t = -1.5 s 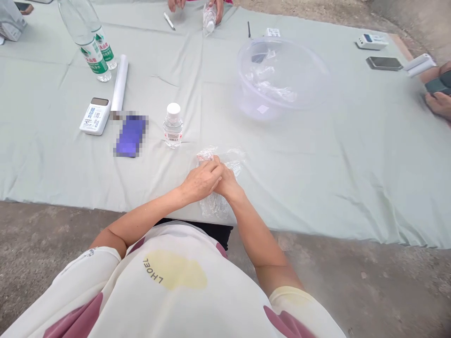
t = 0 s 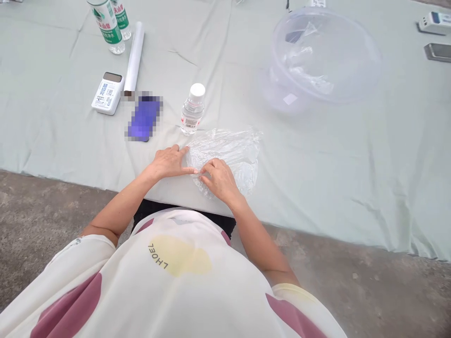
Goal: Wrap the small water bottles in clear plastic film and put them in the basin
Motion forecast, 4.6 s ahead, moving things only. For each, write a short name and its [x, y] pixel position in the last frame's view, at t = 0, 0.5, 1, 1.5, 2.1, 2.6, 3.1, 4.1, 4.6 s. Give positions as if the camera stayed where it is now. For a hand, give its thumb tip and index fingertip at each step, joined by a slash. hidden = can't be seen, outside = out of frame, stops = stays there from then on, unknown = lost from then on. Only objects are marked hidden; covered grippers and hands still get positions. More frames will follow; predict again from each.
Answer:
small water bottle with red label: [192, 110] [192, 110] [192, 104] [202, 182] [193, 165] [187, 162] [187, 160] [183, 148] [186, 154]
clear plastic film sheet: [224, 160] [219, 169] [219, 175] [221, 170] [215, 173] [207, 183] [214, 170] [206, 162] [203, 166]
left hand: [197, 170]/[188, 149] [192, 174]/[186, 148] [190, 180]/[185, 148] [191, 181]/[185, 148] [179, 174]/[177, 148] [183, 173]/[177, 175] [186, 179]/[178, 174] [176, 168]/[170, 155] [181, 172]/[179, 160]
right hand: [203, 176]/[200, 174] [181, 200]/[173, 204] [179, 114]/[192, 96] [205, 172]/[201, 180] [189, 162]/[201, 152] [203, 154]/[206, 149] [221, 134]/[223, 122] [210, 117]/[207, 119] [216, 139]/[204, 140]

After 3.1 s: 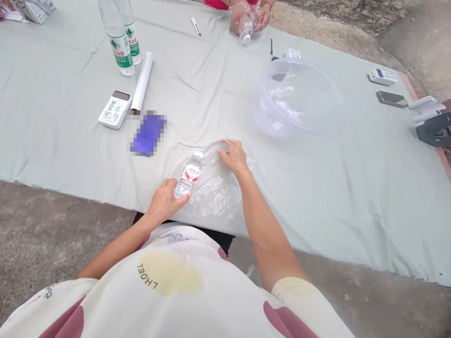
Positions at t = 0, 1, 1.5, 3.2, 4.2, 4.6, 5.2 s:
small water bottle with red label: [189, 176] [185, 164] [186, 169] [236, 191] [212, 179] [222, 182] [229, 151]
clear plastic film sheet: [214, 186] [207, 179] [202, 181] [240, 187] [216, 175] [224, 181] [231, 150]
left hand: [187, 194]/[179, 189] [178, 183]/[173, 169] [182, 186]/[180, 175] [230, 217]/[218, 197] [215, 175]/[213, 180] unknown
right hand: [220, 152]/[221, 142] [212, 137]/[209, 139] [215, 157]/[204, 157] [238, 182]/[246, 178] [216, 191]/[232, 168] [223, 187]/[220, 180] [247, 140]/[253, 134]

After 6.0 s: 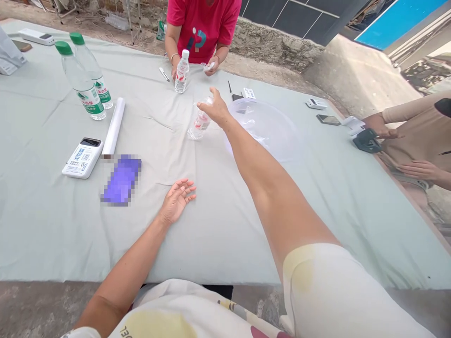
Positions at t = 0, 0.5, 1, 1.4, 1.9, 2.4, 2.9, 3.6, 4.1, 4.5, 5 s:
small water bottle with red label: [202, 119] [210, 79] stops
clear plastic film sheet: [202, 117] [208, 78] stops
clear plastic film sheet: hidden hidden [272, 118] [202, 188] [195, 199] [195, 205] [190, 203] [199, 202] [202, 206] [209, 197] [205, 203]
left hand: [186, 187]/[187, 181] [188, 186]/[188, 181] [188, 187]/[188, 181] [189, 190]/[197, 185] [179, 182]/[180, 180] [179, 185]/[177, 177] [179, 184]/[174, 188] [179, 189]/[177, 184] [175, 189]/[174, 181] [171, 188]/[173, 186] [189, 218]/[194, 203]

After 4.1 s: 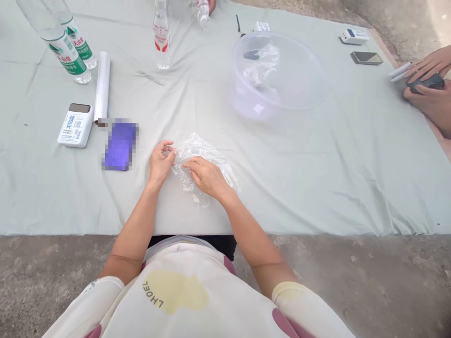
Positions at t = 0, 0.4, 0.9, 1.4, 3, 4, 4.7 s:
small water bottle with red label: [162, 37] [162, 37] [162, 37] [162, 37] hidden [181, 162] [185, 165]
clear plastic film sheet: [203, 167] [211, 159] [207, 165] [209, 191] [225, 178] [221, 179] [222, 168]
left hand: [175, 152]/[173, 144] [170, 152]/[173, 150] [191, 180]/[195, 165] [186, 209]/[200, 185] unknown
right hand: [194, 169]/[184, 166] [254, 142]/[259, 133] [207, 174]/[203, 166] [199, 161]/[191, 160] [182, 188]/[184, 153] [184, 183]/[190, 149] [205, 173]/[205, 165]

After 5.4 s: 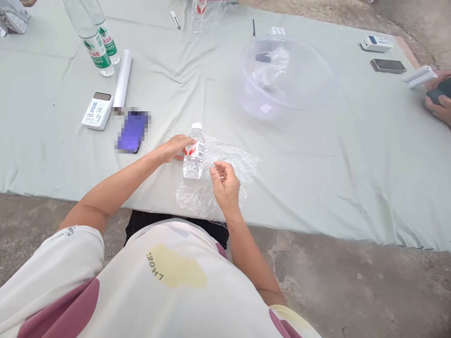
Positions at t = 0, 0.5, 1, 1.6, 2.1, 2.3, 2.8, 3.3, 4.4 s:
small water bottle with red label: [194, 152] [196, 167] [187, 165] [185, 171] [190, 171] [193, 171] [178, 149] [186, 153] [224, 185]
clear plastic film sheet: [217, 177] [217, 178] [216, 177] [212, 185] [212, 189] [210, 188] [193, 166] [194, 165] [224, 184]
left hand: [199, 142]/[192, 146] [191, 150]/[191, 143] [171, 162]/[166, 165] [185, 189]/[173, 190] [185, 189]/[175, 186] [188, 192]/[179, 183] [176, 172]/[175, 170] [187, 182]/[187, 183] [207, 202]/[210, 194]
right hand: [208, 169]/[209, 165] [198, 168]/[202, 163] [180, 171]/[199, 161] [188, 142]/[182, 146] [209, 148]/[203, 154] [214, 158]/[209, 160] [189, 134]/[185, 136] [204, 125]/[199, 137] [245, 162]/[238, 167]

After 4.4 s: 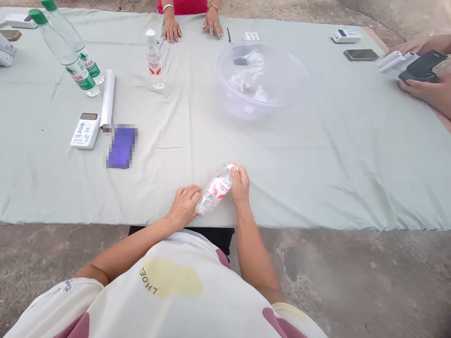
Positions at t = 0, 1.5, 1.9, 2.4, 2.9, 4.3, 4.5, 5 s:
small water bottle with red label: [216, 191] [143, 70] [153, 69] [185, 51] stops
clear plastic film sheet: [216, 190] [145, 71] [154, 70] [188, 48] stops
clear plastic film sheet: hidden hidden hidden hidden [258, 80] [189, 154] [197, 165] [202, 173]
left hand: [201, 210]/[203, 201] [195, 153]/[206, 155] [199, 156]/[207, 159] [200, 157]/[207, 159] [201, 157]/[208, 159] [152, 139]/[149, 138] [169, 144]/[167, 143] [187, 166]/[190, 158]
right hand: [233, 167]/[228, 172] [206, 59]/[204, 59] [177, 59]/[186, 59] [211, 53]/[214, 56] [262, 58]/[263, 66] [223, 150]/[222, 154] [232, 146]/[231, 151] [213, 159]/[208, 156]

